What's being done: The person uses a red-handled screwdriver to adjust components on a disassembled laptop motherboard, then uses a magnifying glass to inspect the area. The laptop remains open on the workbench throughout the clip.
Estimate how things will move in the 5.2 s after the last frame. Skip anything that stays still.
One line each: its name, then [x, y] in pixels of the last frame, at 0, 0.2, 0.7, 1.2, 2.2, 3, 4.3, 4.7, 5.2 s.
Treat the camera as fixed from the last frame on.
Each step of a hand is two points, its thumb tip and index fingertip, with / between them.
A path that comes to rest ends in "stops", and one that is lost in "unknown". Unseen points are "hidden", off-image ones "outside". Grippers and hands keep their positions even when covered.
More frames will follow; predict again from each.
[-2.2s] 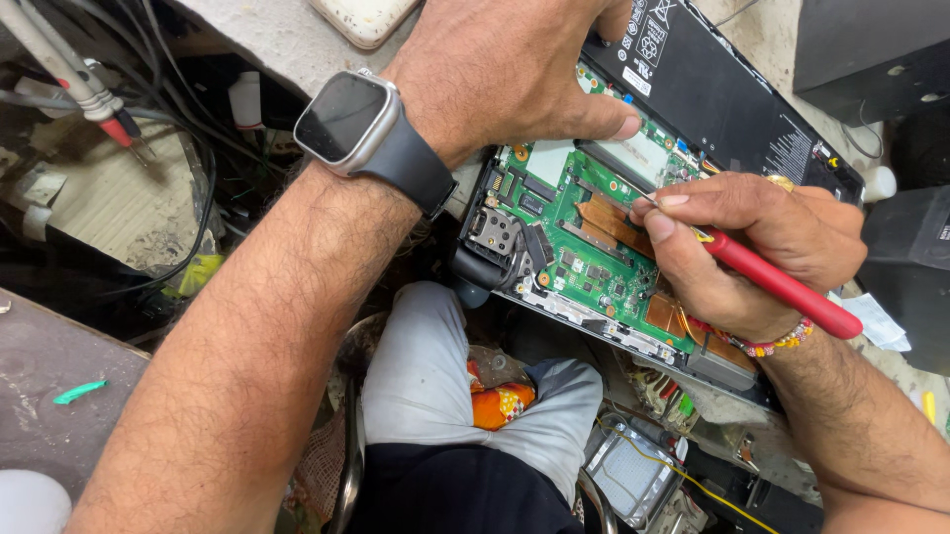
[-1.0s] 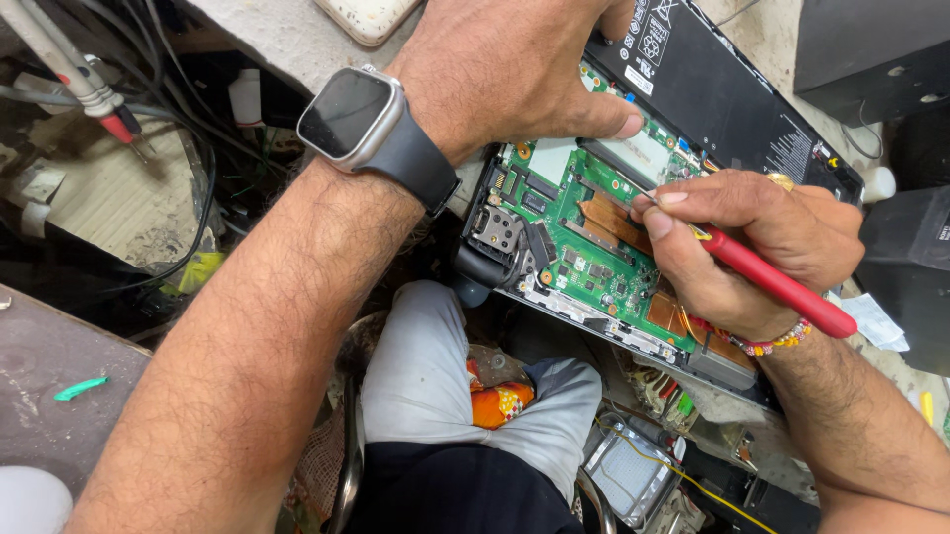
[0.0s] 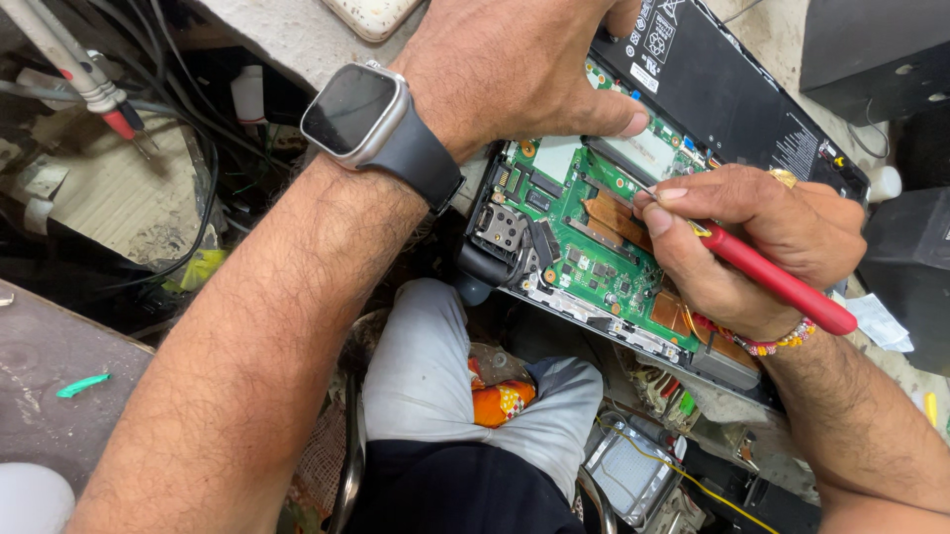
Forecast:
red-handled blade tool: [736, 254] [740, 253] [736, 253] [733, 252] [737, 255] [900, 224] [738, 270] [741, 267] [738, 260]
left hand: [631, 120]/[600, 34] [632, 122]/[604, 33] [632, 120]/[602, 32] [633, 119]/[603, 32] [633, 120]/[604, 29] [631, 120]/[620, 32] [622, 128]/[632, 39] stops
right hand: [660, 199]/[674, 194] [657, 198]/[674, 195] [657, 198]/[673, 192] [655, 198]/[673, 196] [659, 200]/[678, 198] [792, 191]/[806, 173] [668, 232]/[687, 222] [666, 234]/[682, 220] [661, 223]/[677, 214]

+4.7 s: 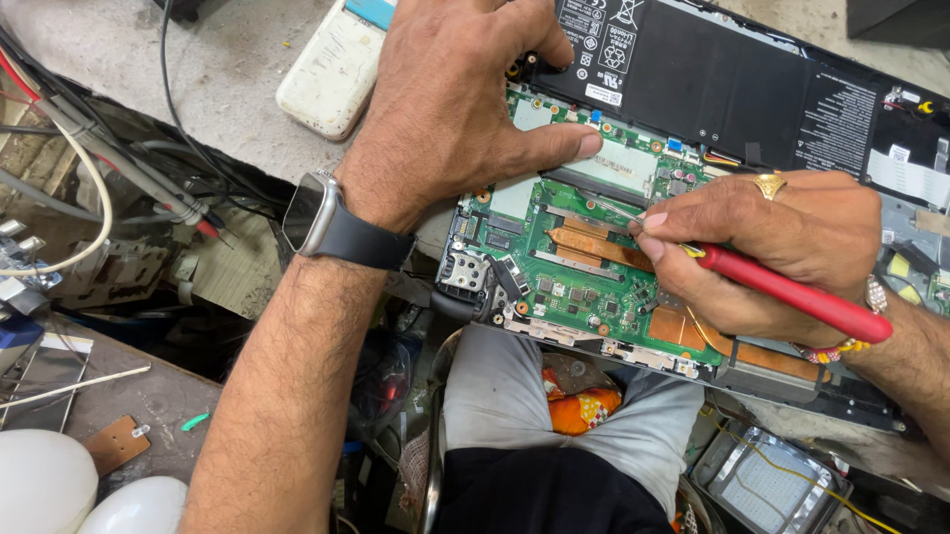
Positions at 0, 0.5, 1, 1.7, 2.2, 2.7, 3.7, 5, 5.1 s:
red-handled blade tool: [742, 270] [739, 261] [736, 264] [729, 269] [728, 279] [725, 278] stops
right hand: [652, 243]/[661, 228] [645, 232]/[657, 222] [641, 234]/[652, 221] [641, 236]/[651, 224] [636, 240]/[648, 227] [635, 241]/[642, 225] [634, 242]/[641, 227] [627, 243]/[635, 226] [627, 241]/[635, 227]

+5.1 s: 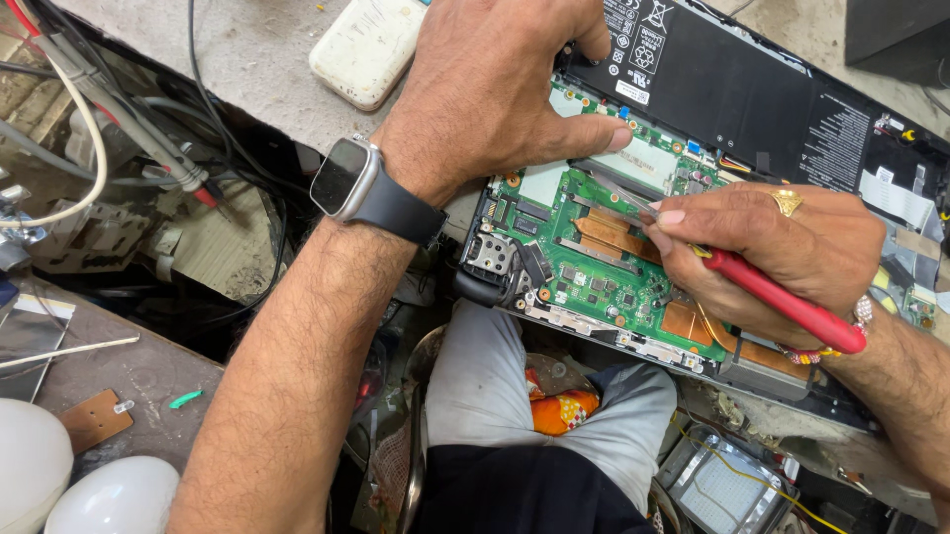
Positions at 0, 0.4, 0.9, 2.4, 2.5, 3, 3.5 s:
red-handled blade tool: [736, 270] [729, 269] [730, 265] [779, 271] [775, 269] stops
right hand: [648, 232]/[662, 216] [648, 236]/[660, 219] [648, 234]/[659, 217] [694, 237]/[705, 217] [685, 232]/[703, 213] [686, 229]/[700, 217] [688, 222]/[704, 213]

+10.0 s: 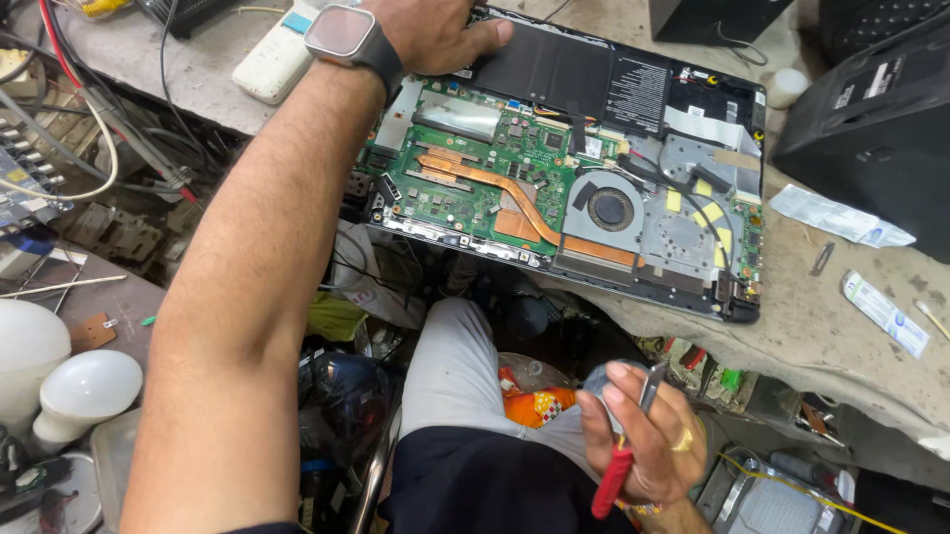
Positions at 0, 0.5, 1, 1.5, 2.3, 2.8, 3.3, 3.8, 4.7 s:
red-handled blade tool: [623, 448] [641, 378] [651, 324] [692, 220] [736, 54] [784, 22] [765, 8] [748, 54] [764, 70]
opened laptop with exposed motherboard: hidden hidden [617, 140] [568, 103] [492, 70] [516, 84] [531, 61] [555, 50] outside
right hand: [586, 389]/[615, 386] [577, 346]/[637, 322] [597, 294]/[657, 269] [650, 197]/[700, 180] [721, 51]/[736, 50] [732, 42]/[741, 12] [694, 25]/[708, 5] [692, 60]/[703, 48] [703, 82]/[722, 58]

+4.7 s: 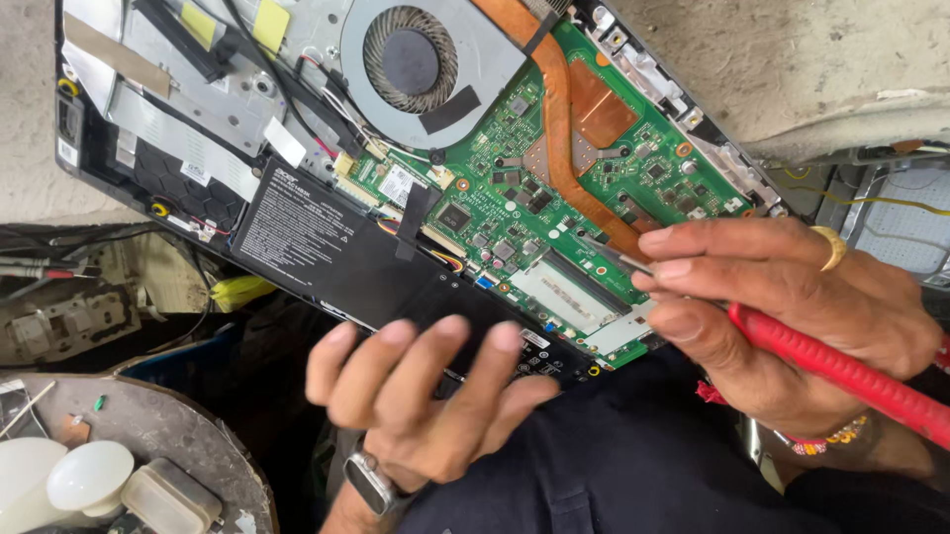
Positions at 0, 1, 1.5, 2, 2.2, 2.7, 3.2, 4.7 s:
red-handled blade tool: [764, 331] outside outside [920, 420] [908, 392] [776, 393] [720, 402] [684, 423]
opened laptop with exposed motherboard: [416, 163] [400, 152] [385, 198] stops
white magnifying glass: hidden hidden hidden hidden [120, 315] [528, 382] [541, 374] [548, 388]
left hand: [554, 373]/[515, 321] [551, 396]/[528, 328] outside [110, 248]/[59, 202] [250, 459]/[247, 373] [492, 472]/[455, 394] [506, 473]/[466, 392] [508, 478]/[474, 396]
right hand: [662, 310]/[686, 269] outside [916, 368]/[874, 272] outside [874, 351]/outside [688, 341]/[718, 286] [585, 378]/[599, 292] [592, 396]/[599, 326]

